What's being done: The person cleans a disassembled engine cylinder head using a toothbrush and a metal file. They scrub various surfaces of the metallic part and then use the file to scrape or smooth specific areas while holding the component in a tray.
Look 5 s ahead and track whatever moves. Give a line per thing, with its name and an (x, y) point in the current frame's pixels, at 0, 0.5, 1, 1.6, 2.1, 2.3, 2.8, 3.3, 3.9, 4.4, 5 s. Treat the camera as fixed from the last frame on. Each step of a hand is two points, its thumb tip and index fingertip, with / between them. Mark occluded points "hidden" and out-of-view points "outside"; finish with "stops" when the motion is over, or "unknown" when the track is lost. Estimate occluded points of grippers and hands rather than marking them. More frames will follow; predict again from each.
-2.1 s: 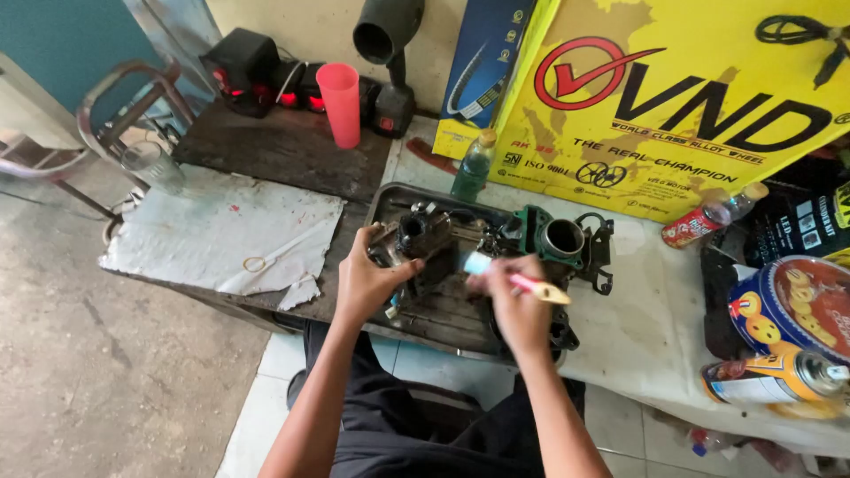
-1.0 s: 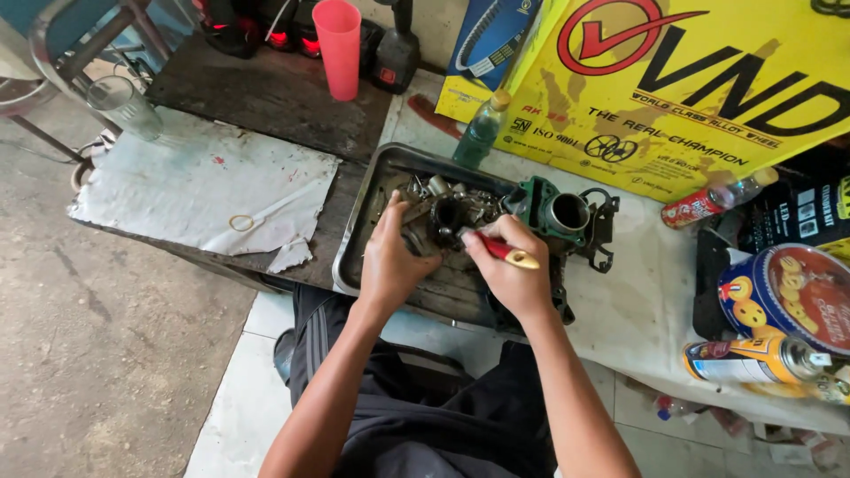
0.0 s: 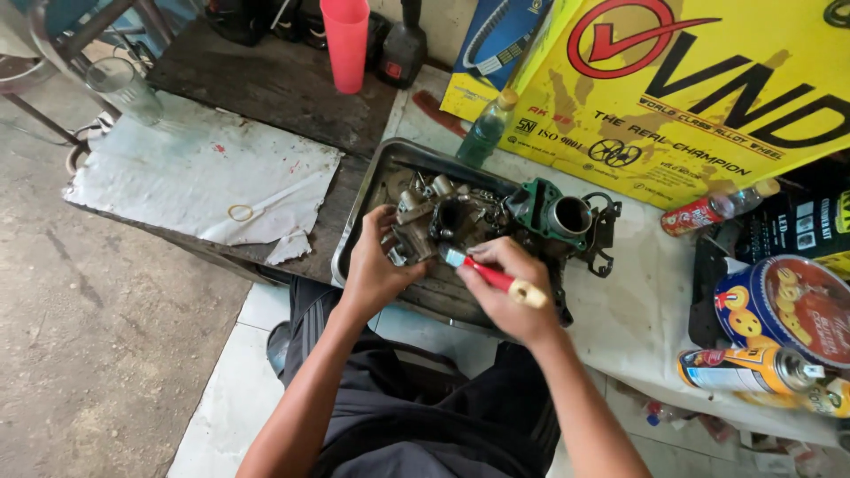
red-handled paintbrush: (489, 275) (461, 193) (433, 203) (423, 217) (437, 220) (464, 188) (465, 167) (436, 208) (453, 203) (453, 183) (459, 177)
metal engine cylinder head: (433, 231) (424, 234) (416, 234) (405, 235) (410, 235) (421, 230) (428, 231) (408, 236) (414, 235) (417, 227) (419, 235)
right hand: (459, 267)/(472, 262) (439, 205)/(444, 194) (424, 233)/(429, 227) (410, 239)/(418, 231) (416, 243)/(421, 234) (437, 208)/(444, 203) (442, 181)/(461, 180) (411, 225)/(428, 218) (431, 218)/(439, 215) (429, 194)/(442, 195) (432, 185)/(449, 184)

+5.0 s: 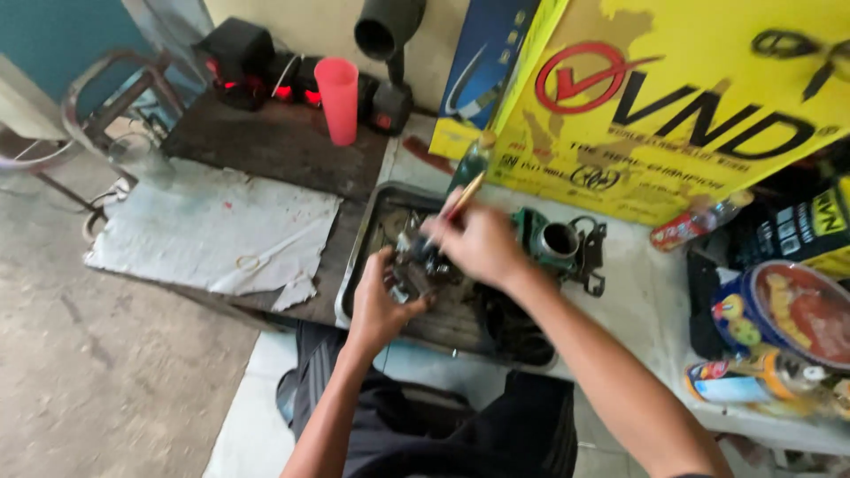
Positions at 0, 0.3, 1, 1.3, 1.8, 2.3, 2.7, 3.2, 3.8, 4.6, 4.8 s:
red-handled paintbrush: (449, 215) (462, 199) (467, 219) (476, 211) (472, 240) stops
metal engine cylinder head: (417, 271) (422, 262) (424, 271) (428, 266) (432, 263) (436, 261) stops
left hand: (433, 301)/(395, 251) (431, 302)/(396, 254) (434, 304)/(396, 251) (429, 303)/(398, 247) (424, 269)/(417, 252) (432, 268)/(421, 254) (431, 273)/(424, 257) (429, 265)/(422, 256) (427, 262)/(426, 254) (421, 275)/(428, 260) (425, 277)/(427, 256)
right hand: (425, 223)/(440, 222) (435, 215)/(450, 227) (447, 228)/(452, 226) (456, 214)/(455, 211) (450, 240)/(450, 235) stops

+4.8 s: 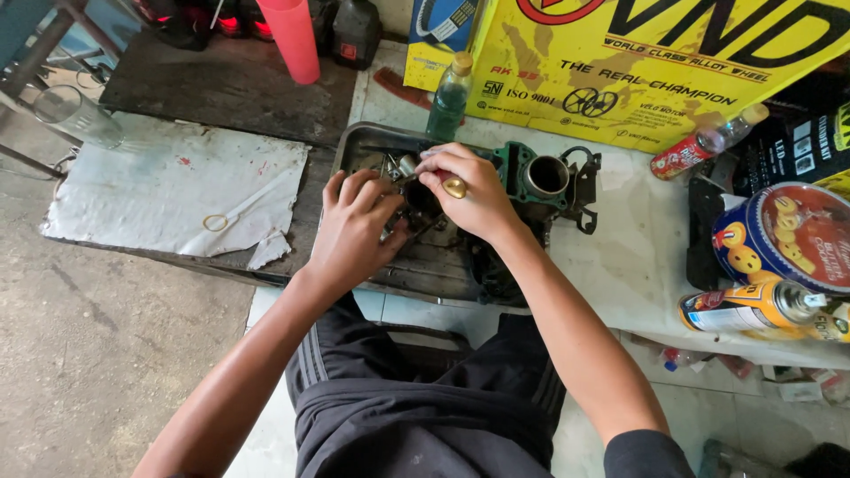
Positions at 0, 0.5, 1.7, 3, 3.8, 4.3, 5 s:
red-handled paintbrush: (446, 181) (446, 183) (432, 182) (463, 145) (417, 231) (480, 158) (419, 154)
metal engine cylinder head: (417, 207) (418, 209) (399, 216) (408, 206) (406, 197) (402, 211) (393, 214)
left hand: (400, 223)/(399, 200) (404, 230)/(401, 202) (414, 244)/(372, 189) (418, 242)/(370, 188) (405, 241)/(354, 177) (415, 247)/(354, 183) (416, 247)/(351, 182)
right hand: (419, 179)/(419, 173) (419, 180)/(420, 176) (406, 198)/(410, 183) (427, 142)/(447, 149) (383, 215)/(398, 225) (445, 149)/(462, 150) (402, 174)/(403, 157)

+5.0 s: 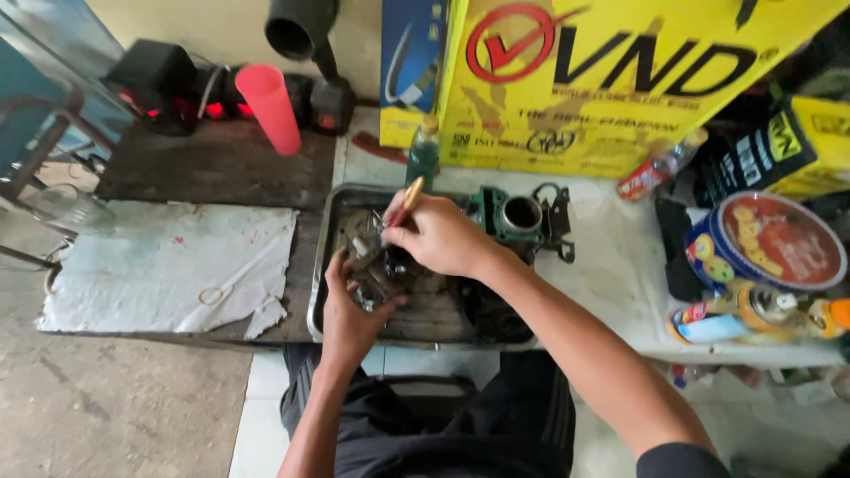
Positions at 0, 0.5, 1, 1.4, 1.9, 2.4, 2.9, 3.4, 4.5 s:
red-handled paintbrush: (400, 216) (453, 192) (460, 259) (461, 267) (476, 261) (472, 262) (456, 294) (475, 275) (445, 298)
left hand: (409, 300)/(341, 248) (404, 297)/(336, 245) (399, 300)/(326, 237) (399, 298)/(328, 236) (401, 302)/(329, 239) (402, 302)/(328, 241) (404, 303)/(330, 239) (403, 305)/(327, 238) (405, 301)/(334, 236)
right hand: (386, 236)/(385, 221) (437, 200)/(442, 202) (434, 253)/(435, 248) (436, 268)/(435, 262) (444, 256)/(445, 253) (449, 254)/(449, 254) (427, 278)/(426, 276) (443, 262)/(442, 265) (414, 291)/(417, 288)

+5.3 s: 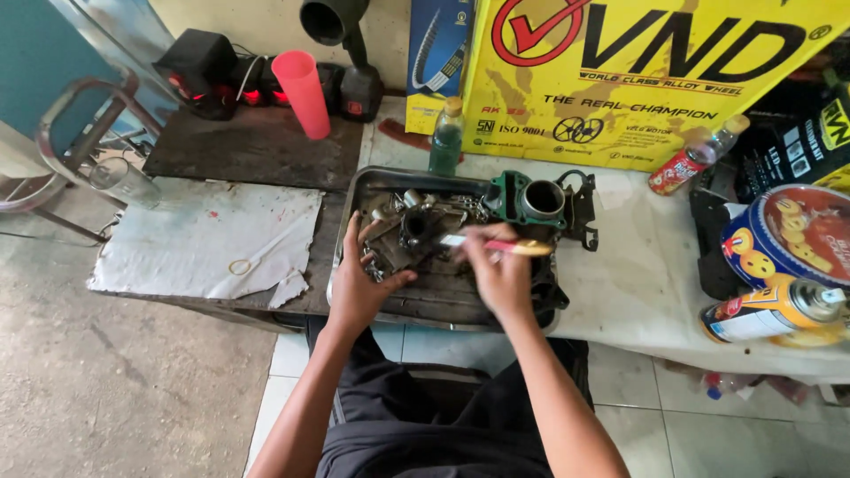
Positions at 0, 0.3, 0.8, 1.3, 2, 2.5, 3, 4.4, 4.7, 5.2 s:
red-handled paintbrush: (491, 244) (493, 251) (486, 264) (491, 268) (464, 306) (510, 202) (506, 186) (477, 276) (498, 268) (493, 271)
left hand: (418, 276)/(354, 210) (412, 270)/(349, 206) (410, 279)/(361, 204) (402, 283)/(362, 206) (398, 280)/(359, 207) (392, 289)/(371, 225) (396, 286)/(371, 220) (406, 274)/(368, 203) stops
right hand: (462, 234)/(460, 235) (469, 242)/(469, 247) (453, 253)/(453, 250) (460, 258)/(461, 255) (438, 309)/(443, 297) (490, 197)/(492, 185) (496, 182)/(495, 175) (451, 259)/(455, 255) (468, 246)/(467, 252) (464, 252)/(460, 252)

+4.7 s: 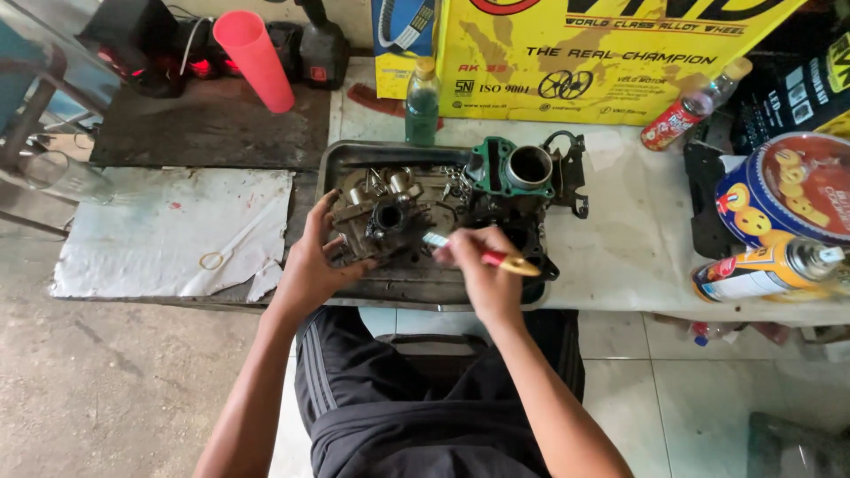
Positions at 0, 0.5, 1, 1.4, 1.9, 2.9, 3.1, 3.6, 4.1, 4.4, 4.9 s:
red-handled paintbrush: (481, 254) (475, 258) (433, 296) (470, 273) (455, 270) (492, 248) (501, 223) (460, 183) (404, 174) (418, 154) (429, 153)
metal engine cylinder head: (380, 227) (380, 227) (380, 229) (383, 230) (383, 235) (384, 239) (384, 242) (384, 244) (377, 241) (380, 237) (383, 231)
left hand: (376, 267)/(334, 189) (379, 266)/(334, 189) (379, 265)/(334, 186) (379, 269)/(329, 188) (376, 245)/(365, 203) (374, 282)/(345, 195) (373, 285)/(346, 200) (374, 287)/(343, 202) (380, 280)/(318, 193) (382, 273)/(322, 183) (386, 271)/(328, 177)
right hand: (448, 231)/(447, 237) (443, 239)/(439, 238) (402, 282)/(409, 276) (430, 253)/(432, 251) (424, 262)/(431, 253) (470, 235)/(470, 228) (463, 202)/(467, 209) (431, 174)/(444, 183) (364, 178)/(388, 192) (389, 148)/(413, 163) (396, 146)/(410, 160)

